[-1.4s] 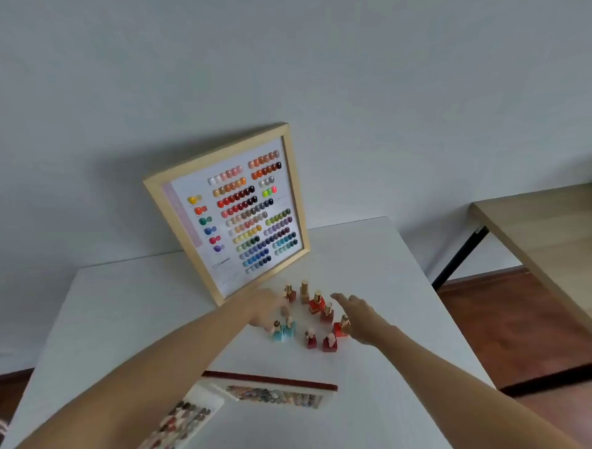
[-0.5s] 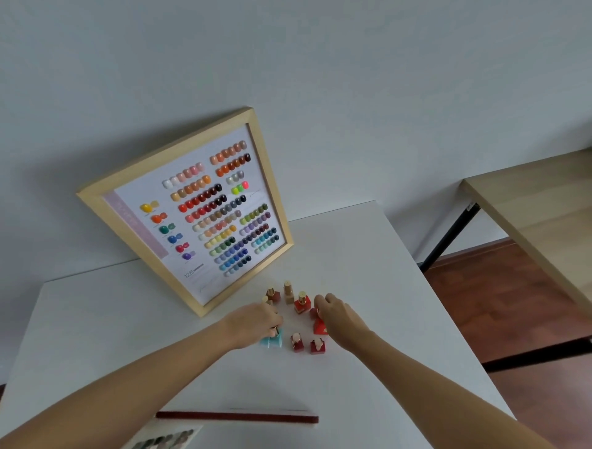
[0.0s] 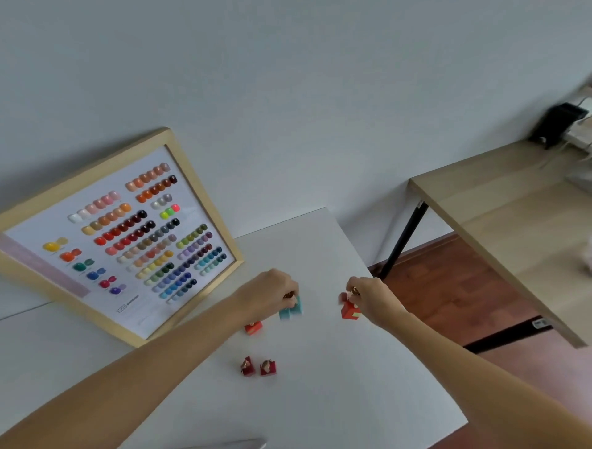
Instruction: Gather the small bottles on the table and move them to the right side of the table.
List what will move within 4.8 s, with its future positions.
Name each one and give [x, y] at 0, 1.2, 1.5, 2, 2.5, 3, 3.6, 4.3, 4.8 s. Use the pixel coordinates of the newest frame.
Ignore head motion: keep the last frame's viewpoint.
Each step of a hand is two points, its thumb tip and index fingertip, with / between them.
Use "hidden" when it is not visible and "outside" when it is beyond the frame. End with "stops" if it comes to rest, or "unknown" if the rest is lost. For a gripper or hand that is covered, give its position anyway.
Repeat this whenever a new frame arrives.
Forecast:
pair of teal nail polish bottles: [290, 307] [350, 296] stops
bright red nail polish bottle: [351, 311] [368, 301] [372, 298] stops
bright red nail polish bottle: [253, 327] [253, 327] [253, 327] [253, 327] [247, 328] [315, 333] [390, 328] [380, 326] [385, 324]
dusty rose nail polish bottle: [345, 298] [363, 290] stops
dusty rose nail polish bottle: [222, 318] [222, 318] [222, 318] [222, 318] [226, 318] [280, 317] [361, 317] hidden hidden
beige nail polish bottle: [238, 313] [238, 313] [238, 313] [238, 313] [240, 316] [307, 320] [384, 315] [377, 313] [377, 311]
beige nail polish bottle: [216, 332] [216, 332] [216, 332] [216, 332] [223, 337] [272, 335] [352, 333] hidden hidden
left hand: [294, 297]/[293, 296] [351, 301]/[342, 275] [270, 302]/[267, 279] [220, 334]/[215, 299] [222, 320]/[221, 312] [278, 309]/[275, 311] [362, 312]/[356, 310] [358, 304]/[362, 303] [296, 316]/[301, 297]
right hand: [354, 293]/[352, 293] [376, 306]/[366, 279] [323, 322]/[315, 303] [238, 321]/[237, 291] [245, 310]/[238, 308] [315, 318]/[311, 314] [398, 316]/[391, 317] [385, 319]/[382, 308] [348, 332]/[348, 316]

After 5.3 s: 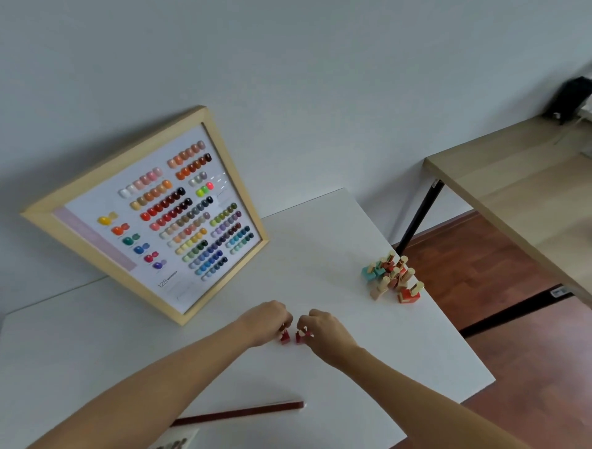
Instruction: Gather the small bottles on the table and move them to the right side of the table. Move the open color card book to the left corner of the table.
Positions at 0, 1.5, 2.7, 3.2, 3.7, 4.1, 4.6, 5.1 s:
open color card book: [208, 424] [208, 424] [208, 424] [214, 362] [72, 413] [0, 437] outside outside
dark red nail polish bottle: [285, 336] [389, 299] [381, 307] stops
dark red nail polish bottle: [301, 336] [410, 306] [402, 316] stops
left hand: [279, 324]/[284, 324] [397, 296]/[389, 296] outside/[98, 428] outside outside outside outside outside
right hand: [302, 335]/[299, 326] [411, 302]/[416, 304] [217, 440]/[223, 404] [205, 400]/[207, 395] outside outside outside outside

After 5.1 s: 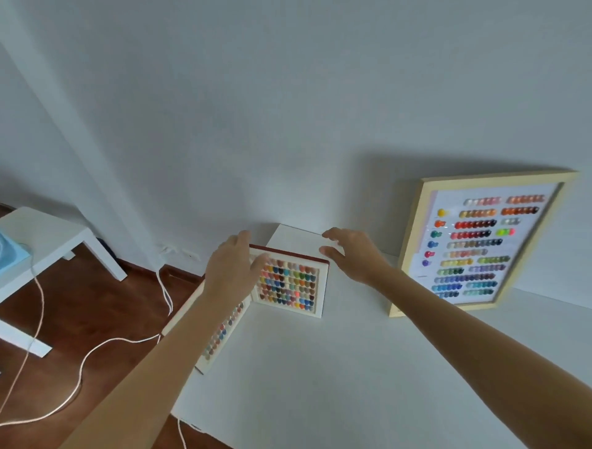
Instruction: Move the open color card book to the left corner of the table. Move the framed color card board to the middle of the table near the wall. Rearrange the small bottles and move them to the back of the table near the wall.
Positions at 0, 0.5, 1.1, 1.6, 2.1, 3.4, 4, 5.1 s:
wooden framed color card board: [474, 245] [474, 245] [470, 245] [464, 244] [466, 238] [472, 234] [472, 229] [472, 229]
left hand: [267, 250]/[252, 231] [419, 256]/[402, 234] [420, 259]/[408, 239] [416, 257]/[406, 242] [409, 236]/[403, 223] [414, 230]/[408, 213] [423, 235]/[409, 208] outside
right hand: [321, 246]/[323, 234] [501, 261]/[493, 250] [543, 260]/[544, 256] [525, 248]/[528, 245] [532, 258]/[536, 256] [536, 257]/[543, 252] [569, 271]/[579, 264] outside

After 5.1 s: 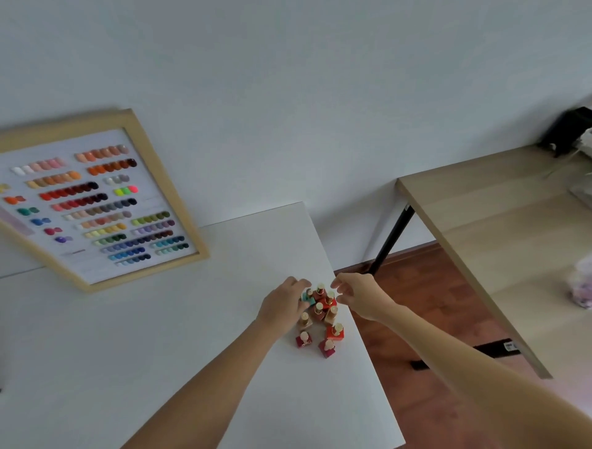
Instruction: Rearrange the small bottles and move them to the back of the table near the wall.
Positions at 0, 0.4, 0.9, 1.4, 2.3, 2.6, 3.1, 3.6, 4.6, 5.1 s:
pair of teal nail polish bottles: [307, 297] [309, 303] [287, 305] [276, 312] [278, 317] [275, 302] [274, 232] [279, 216] [285, 208] [284, 203]
bright red nail polish bottle: [330, 300] [329, 299] [340, 301] [341, 325] [343, 333] [351, 301] [311, 226] [295, 207] [296, 200] [294, 194]
bright red nail polish bottle: [336, 331] [336, 331] [336, 331] [336, 331] [346, 342] [357, 310] [315, 236] [300, 216] [299, 210] [297, 203]
left hand: [309, 300]/[310, 283] [309, 293]/[310, 287] [281, 294]/[278, 298] [277, 322]/[275, 301] [268, 317]/[278, 308] [269, 303]/[274, 292] [266, 230]/[271, 222] [277, 214]/[277, 209] [286, 216]/[285, 218] [287, 213]/[283, 213]
right hand: [338, 297]/[333, 289] [332, 299]/[326, 292] [347, 296]/[342, 292] [348, 322]/[343, 316] [347, 336]/[340, 329] [361, 302]/[354, 300] [320, 227]/[314, 227] [301, 206]/[296, 207] [300, 213]/[299, 210] [304, 207]/[298, 206]

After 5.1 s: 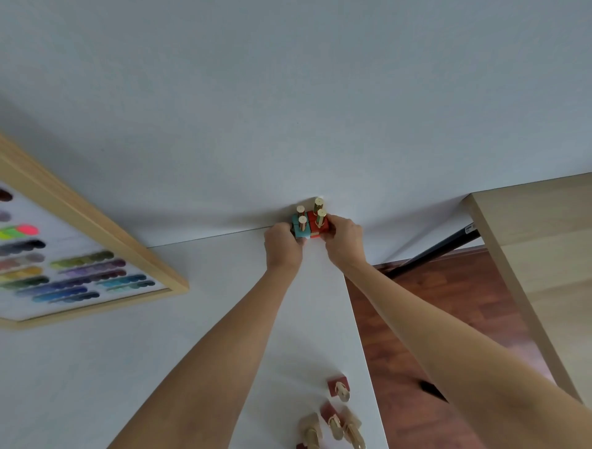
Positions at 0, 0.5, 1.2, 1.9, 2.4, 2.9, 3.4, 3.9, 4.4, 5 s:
dusty rose nail polish bottle: [339, 388] [339, 388] [337, 397] [332, 401] [325, 361] [320, 352] [318, 350] [305, 357] [306, 354] [301, 337]
dusty rose nail polish bottle: [331, 418] [331, 418] [331, 418] [332, 417] [330, 377] [330, 369] [328, 366] [320, 372] [320, 367] [313, 342]
beige nail polish bottle: [352, 427] [352, 427] [352, 427] [352, 427] [352, 427] [354, 430] [331, 422] [292, 397] [294, 385] [293, 375]
beige nail polish bottle: [310, 430] [310, 430] [310, 430] [306, 440] [332, 436] [342, 441] [322, 431] [276, 415] [285, 399] [289, 393]
left hand: [303, 236]/[297, 235] [296, 326]/[293, 303] outside/[314, 440] outside/[316, 440] outside/[344, 421] outside/[360, 432] [322, 444]/[336, 424] [278, 425]/[285, 387] [280, 408]/[287, 364] [288, 405]/[291, 369]
right hand: [328, 232]/[321, 229] [355, 315]/[347, 305] [337, 421]/[337, 405] [343, 414]/[333, 412] [340, 368]/[328, 365] [337, 357]/[323, 356] [337, 353]/[319, 352] [324, 361]/[298, 352] [326, 370]/[311, 328] [320, 347]/[302, 315]

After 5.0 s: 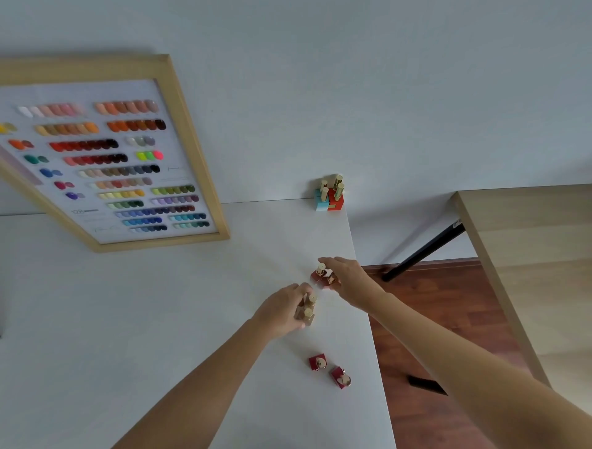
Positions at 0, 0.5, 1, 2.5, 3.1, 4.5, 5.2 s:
dusty rose nail polish bottle: [318, 274] [318, 273] [312, 273] [308, 193] stops
dusty rose nail polish bottle: [327, 280] [327, 281] [320, 280] [310, 202] stops
beige nail polish bottle: [310, 301] [309, 303] [304, 298] [295, 194] stops
beige nail polish bottle: [306, 313] [298, 312] [295, 306] [297, 203] stops
dark red nail polish bottle: [318, 362] [318, 362] [318, 362] hidden hidden [292, 317] [277, 205]
dark red nail polish bottle: [341, 377] [341, 377] [341, 377] hidden hidden [339, 344] [298, 226]
left hand: [305, 321]/[309, 296] [292, 314]/[306, 282] [297, 315]/[301, 292] [311, 209]/[292, 201] [309, 211]/[297, 205] [289, 317]/[289, 313] [270, 202]/[273, 201]
right hand: [332, 282]/[320, 258] [329, 289]/[315, 260] [321, 288]/[311, 263] [333, 209]/[344, 194] [334, 208]/[339, 200] [343, 346]/[346, 344] [306, 218]/[307, 211]

